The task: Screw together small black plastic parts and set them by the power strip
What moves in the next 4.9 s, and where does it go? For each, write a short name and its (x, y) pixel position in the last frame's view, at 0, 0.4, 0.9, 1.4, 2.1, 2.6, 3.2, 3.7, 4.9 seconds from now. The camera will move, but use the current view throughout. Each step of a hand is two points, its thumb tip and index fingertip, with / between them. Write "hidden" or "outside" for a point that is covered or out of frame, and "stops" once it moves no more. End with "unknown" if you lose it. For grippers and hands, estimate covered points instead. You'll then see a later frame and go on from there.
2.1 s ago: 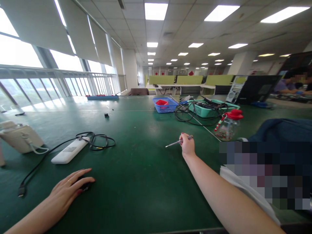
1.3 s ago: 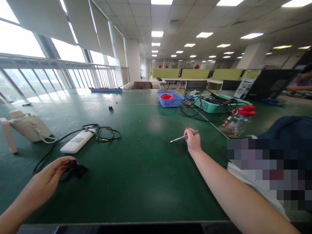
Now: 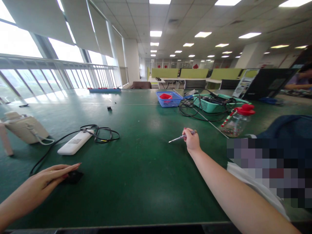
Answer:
silver screwdriver: (183, 136) (183, 136) (182, 137) (180, 136) (175, 142) (172, 149) (171, 150) (177, 139) (169, 148)
black plastic housing: (75, 177) (74, 177) (76, 178) (118, 156) (159, 143) stops
left hand: (65, 176)/(76, 165) (58, 180)/(68, 168) (72, 182)/(83, 169) (119, 161)/(121, 151) (162, 149)/(162, 139) (161, 148)/(162, 141) (161, 148)/(162, 140) (160, 149)/(161, 137) (161, 150)/(161, 141)
right hand: (184, 129)/(184, 135) (184, 129)/(183, 135) (183, 129)/(183, 135) (180, 128)/(179, 135) (172, 139)/(173, 144) (167, 149)/(168, 152) (166, 150)/(167, 152) (174, 133)/(174, 141) (163, 146)/(165, 150)

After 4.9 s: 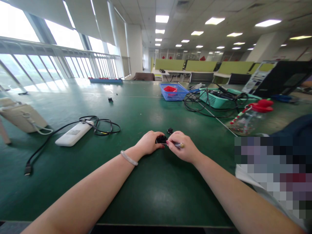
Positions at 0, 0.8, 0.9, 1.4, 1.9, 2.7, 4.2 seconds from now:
silver screwdriver: (174, 144) (181, 135) (186, 132) (188, 131) (183, 131) (187, 132) (186, 133)
black plastic housing: (161, 139) (159, 137) (160, 136) (155, 140) (155, 138) (162, 148) (72, 168)
small black insert with metal contacts: (170, 131) (170, 131) (170, 131) (170, 131) (169, 132) hidden (59, 156)
left hand: (164, 146)/(164, 136) (162, 140)/(165, 132) (160, 137)/(165, 129) (147, 135)/(153, 131) (161, 138)/(159, 129) (164, 151)/(166, 149) (68, 163)/(66, 150)
right hand: (168, 142)/(170, 147) (179, 128)/(178, 136) (186, 124)/(183, 133) (189, 123)/(186, 130) (181, 126)/(179, 131) (190, 125)/(187, 131) (187, 125)/(185, 131)

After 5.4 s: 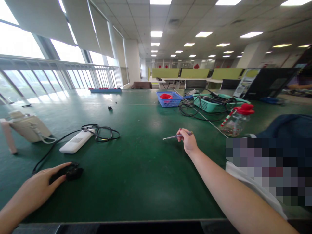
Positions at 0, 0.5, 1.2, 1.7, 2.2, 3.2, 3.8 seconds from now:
silver screwdriver: (178, 136) (178, 136) (178, 136) (174, 132) (173, 137) (168, 146) (170, 144)
black plastic housing: (75, 173) (75, 173) (78, 173) (151, 145) (157, 141) stops
left hand: (65, 170)/(71, 161) (66, 176)/(76, 162) (71, 177)/(81, 165) (149, 147)/(153, 142) (157, 144)/(158, 134) (157, 144)/(158, 136) (157, 144)/(158, 137)
right hand: (179, 129)/(177, 135) (179, 130)/(177, 135) (178, 130)/(177, 136) (171, 133)/(171, 132) (171, 135)/(170, 138) (166, 148)/(162, 148) (169, 145)/(166, 146)

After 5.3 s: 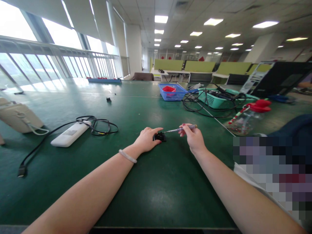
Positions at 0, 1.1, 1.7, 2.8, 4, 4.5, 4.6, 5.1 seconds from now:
silver screwdriver: (181, 129) (177, 132) (177, 134) (176, 133) (184, 129) (181, 130) stops
black plastic housing: (159, 137) (160, 138) (160, 138) (160, 138) (161, 139) (164, 146) (160, 152) (73, 170)
small black insert with metal contacts: hidden (164, 151) (164, 151) (164, 151) (164, 151) (167, 153) (162, 157) hidden
left hand: (161, 141)/(163, 128) (160, 141)/(163, 132) (161, 143)/(163, 132) (161, 142)/(163, 133) (160, 136)/(161, 131) (172, 158)/(169, 150) (167, 162)/(164, 155) (76, 170)/(83, 164)
right hand: (182, 124)/(180, 127) (176, 129)/(175, 133) (174, 131)/(173, 135) (172, 131)/(171, 136) (184, 124)/(180, 129) (181, 126)/(178, 130) stops

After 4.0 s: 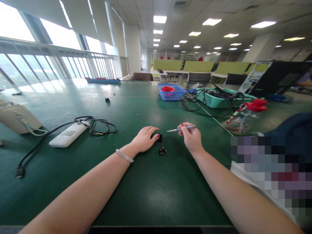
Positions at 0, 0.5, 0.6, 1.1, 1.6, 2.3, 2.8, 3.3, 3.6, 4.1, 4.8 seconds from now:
silver screwdriver: (181, 129) (178, 130) (178, 130) (179, 130) (178, 130) (177, 131) (178, 131) (181, 124) (183, 122) (183, 125) (181, 123)
black plastic housing: (159, 138) (162, 145) (158, 151) (71, 170) (64, 162) (65, 162) (65, 162) (65, 162) (65, 162) (65, 162) (63, 162)
small black insert with metal contacts: (162, 151) (165, 152) (160, 157) hidden hidden hidden hidden hidden hidden hidden hidden
black plastic frame: hidden hidden hidden hidden (47, 169) hidden hidden hidden (52, 163) (44, 156) (59, 159)
left hand: (158, 135)/(159, 130) (169, 157)/(167, 150) (165, 161)/(162, 154) (75, 170)/(81, 164) (54, 168)/(59, 161) (60, 159)/(65, 154) (61, 159)/(61, 154) (60, 160)/(61, 154) (48, 162)/(50, 153) (46, 160)/(49, 147) (54, 164)/(66, 149)
right hand: (181, 124)/(178, 128) (178, 125)/(176, 129) (178, 126)/(175, 130) (178, 126)/(175, 131) (177, 127)/(174, 131) (176, 127)/(174, 131) (176, 127)/(174, 131) (176, 129)/(179, 125) (182, 133)/(184, 123) (183, 130)/(184, 126) (181, 136)/(182, 123)

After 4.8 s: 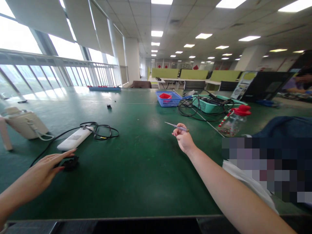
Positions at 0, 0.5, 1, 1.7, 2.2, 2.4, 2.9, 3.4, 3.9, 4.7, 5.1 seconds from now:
silver screwdriver: (177, 127) (176, 126) (175, 126) (178, 128) (178, 129) (180, 129) (179, 129) (179, 126) (172, 135) stops
black plastic housing: (71, 164) (75, 165) (155, 147) (156, 147) stops
left hand: (64, 165)/(73, 152) (74, 169)/(82, 157) (154, 151)/(158, 145) (178, 161)/(175, 141) (179, 163)/(177, 141) (180, 165)/(179, 144) (178, 164)/(175, 140) (163, 147)/(166, 141) (159, 152)/(159, 144) stops
right hand: (178, 138)/(178, 127) (176, 137)/(178, 127) (169, 132)/(176, 127) (172, 132)/(175, 127) (173, 132)/(176, 128) (175, 131)/(178, 127) (173, 132)/(177, 127) (174, 129)/(175, 125) (173, 132)/(171, 132) (174, 132)/(174, 133) (172, 129)/(174, 126)

